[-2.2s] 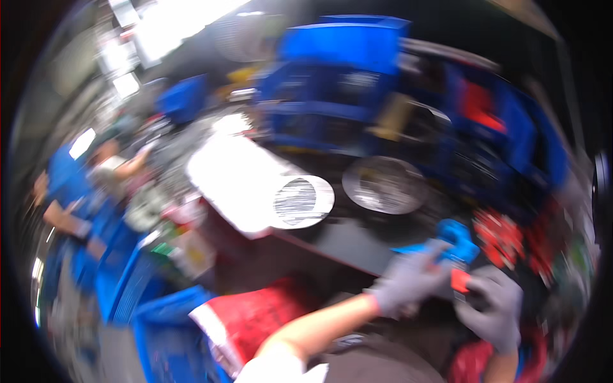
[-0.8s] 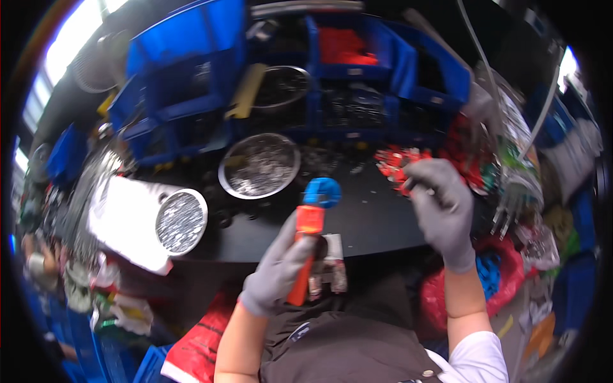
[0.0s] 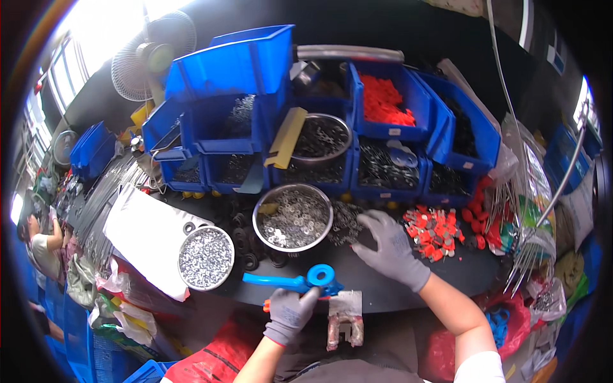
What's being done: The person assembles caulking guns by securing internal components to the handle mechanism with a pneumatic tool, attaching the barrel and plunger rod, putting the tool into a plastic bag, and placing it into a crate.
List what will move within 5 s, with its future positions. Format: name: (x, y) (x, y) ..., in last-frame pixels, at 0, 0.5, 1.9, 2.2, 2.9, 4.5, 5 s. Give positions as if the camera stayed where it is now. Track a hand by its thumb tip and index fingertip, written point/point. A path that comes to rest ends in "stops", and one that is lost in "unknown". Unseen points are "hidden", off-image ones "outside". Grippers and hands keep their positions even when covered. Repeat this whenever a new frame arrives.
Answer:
blue and orange caulking gun handle: (305, 283) (313, 268) (306, 265) (312, 265) (321, 258) (334, 288) (285, 301)
orange-tipped metal release plate: hidden hidden hidden hidden hidden (343, 291) (294, 307)
left hand: (311, 295)/(317, 290) (344, 290)/(348, 285) (343, 285)/(348, 281) (345, 283)/(346, 280) (334, 278)/(333, 270) (349, 318)/(341, 277) (309, 334)/(295, 287)
right hand: (356, 246)/(362, 216) (244, 176)/(237, 162) unknown

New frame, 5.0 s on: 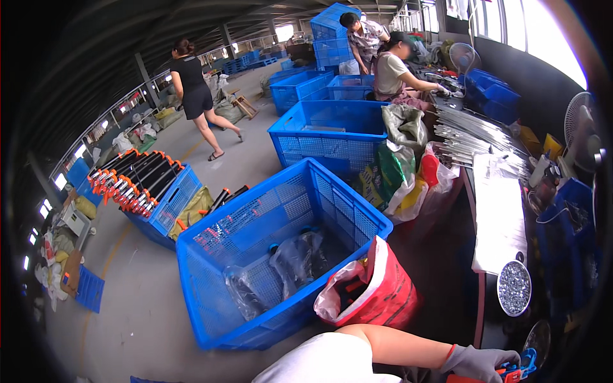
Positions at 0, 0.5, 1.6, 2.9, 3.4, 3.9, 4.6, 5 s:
blue and orange caulking gun handle: (517, 370) (523, 376) outside outside outside outside outside outside
orange-tipped metal release plate: (512, 376) hidden outside outside outside outside outside outside
left hand: outside/(518, 372) outside outside outside outside outside outside outside

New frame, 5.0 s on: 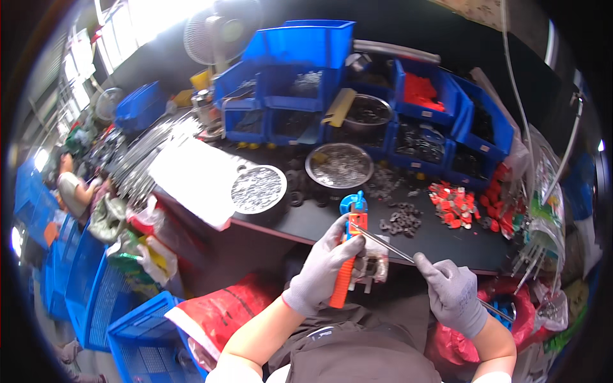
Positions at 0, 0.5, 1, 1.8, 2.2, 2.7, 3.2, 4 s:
blue and orange caulking gun handle: (354, 230) (323, 219) (341, 215) (359, 231) (354, 291) (356, 291) (350, 300) (350, 300)
orange-tipped metal release plate: (357, 223) (349, 233) (363, 228) (380, 251) hidden hidden hidden hidden
steel plunger rod: (407, 258) (397, 249) (398, 260) (414, 294) (365, 293) hidden hidden hidden
left hand: (360, 237)/(359, 215) (340, 247)/(320, 207) (356, 245)/(345, 207) (368, 262)/(363, 220) (353, 319)/(379, 295) (348, 316)/(360, 298) (355, 261)/(357, 262) (397, 196)/(400, 184)
right hand: (435, 281)/(420, 254) (423, 275)/(413, 254) (416, 283)/(407, 262) (405, 271)/(386, 256) (394, 289)/(396, 281) (356, 311)/(359, 305) (476, 331)/(483, 327) (491, 330)/(500, 320)

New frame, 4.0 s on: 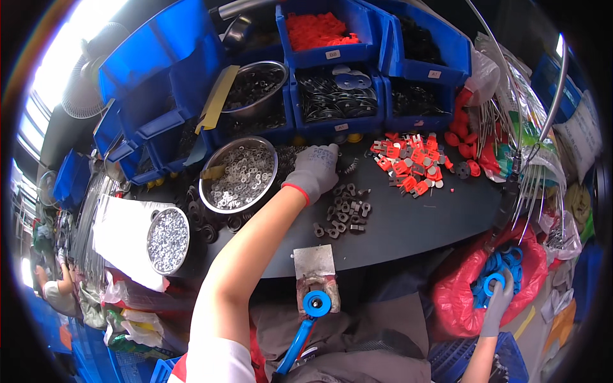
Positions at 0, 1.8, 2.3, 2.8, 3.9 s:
blue plastic ring cap: (494, 284) hidden hidden hidden (350, 221)
left hand: (331, 174)/(330, 156) (327, 254)/(331, 245) (345, 286)/(345, 280) (344, 284)/(339, 279) (248, 292)/(243, 280)
right hand: (498, 284)/(506, 269) (343, 257)/(340, 247) unknown

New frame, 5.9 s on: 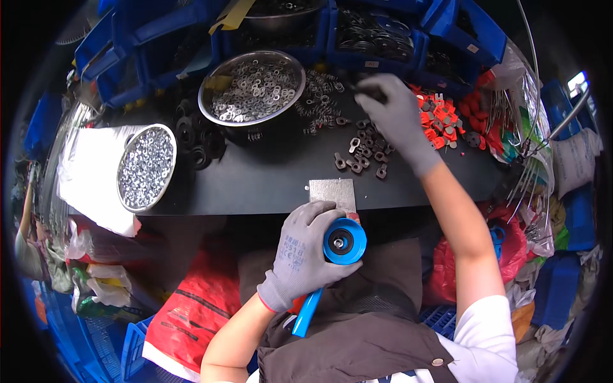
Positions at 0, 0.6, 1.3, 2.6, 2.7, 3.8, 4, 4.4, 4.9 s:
blue plastic ring cap: (344, 241) (345, 239) (330, 243) (345, 238) (346, 239) (355, 242) (352, 240) (348, 237) (349, 236)
dark perforated metal disc: (370, 93) (340, 242) stops
black pneumatic driver: (521, 178) (521, 178) (521, 178) (483, 215) (470, 212) (386, 257) (407, 252) (428, 231) (446, 237)
left hand: (353, 260)/(342, 215) (351, 255)/(343, 216) (341, 263)/(332, 221) (357, 259)/(349, 216) (357, 261)/(351, 218) (363, 256)/(352, 221) (362, 258)/(353, 222) (359, 261)/(353, 218) (365, 257)/(357, 215)
right hand: (359, 104)/(362, 93) (351, 258)/(346, 243) (340, 271)/(338, 253) (495, 245)/(466, 160) (468, 235)/(432, 163) (363, 282)/(370, 201) (360, 271)/(364, 205) (373, 241)/(368, 183) (375, 241)/(376, 181)

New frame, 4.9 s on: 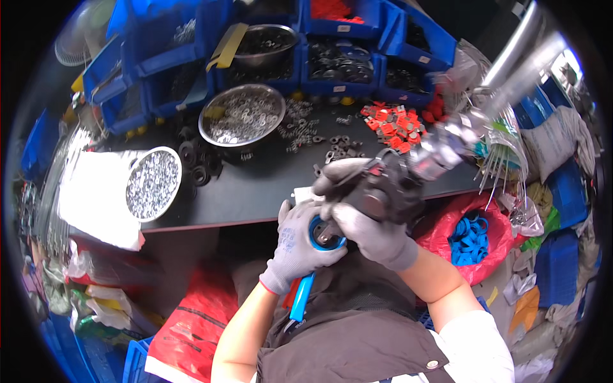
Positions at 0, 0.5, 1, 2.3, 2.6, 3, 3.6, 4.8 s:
blue plastic ring cap: (327, 233) (307, 235) (315, 239) (320, 234) (320, 234) (320, 234) (320, 234) hidden
black pneumatic driver: (385, 191) (444, 196) (458, 170) stops
red plastic plunger disc: hidden hidden hidden hidden hidden hidden (413, 155) (332, 227)
small metal washer: hidden hidden hidden hidden (232, 120) (264, 137) hidden hidden
left hand: (343, 248)/(330, 213) (329, 247)/(311, 217) (329, 254)/(314, 211) (225, 130)/(221, 126) (230, 121)/(230, 119) (264, 148)/(268, 142) (333, 223)/(338, 222) (317, 237)/(325, 220)
right hand: (336, 209)/(329, 166) (428, 196)/(438, 186) (347, 252)/(344, 243) (370, 207)/(372, 205) (430, 133)/(440, 134) (426, 153)/(429, 144) (409, 164)/(414, 144) (326, 250)/(324, 210)

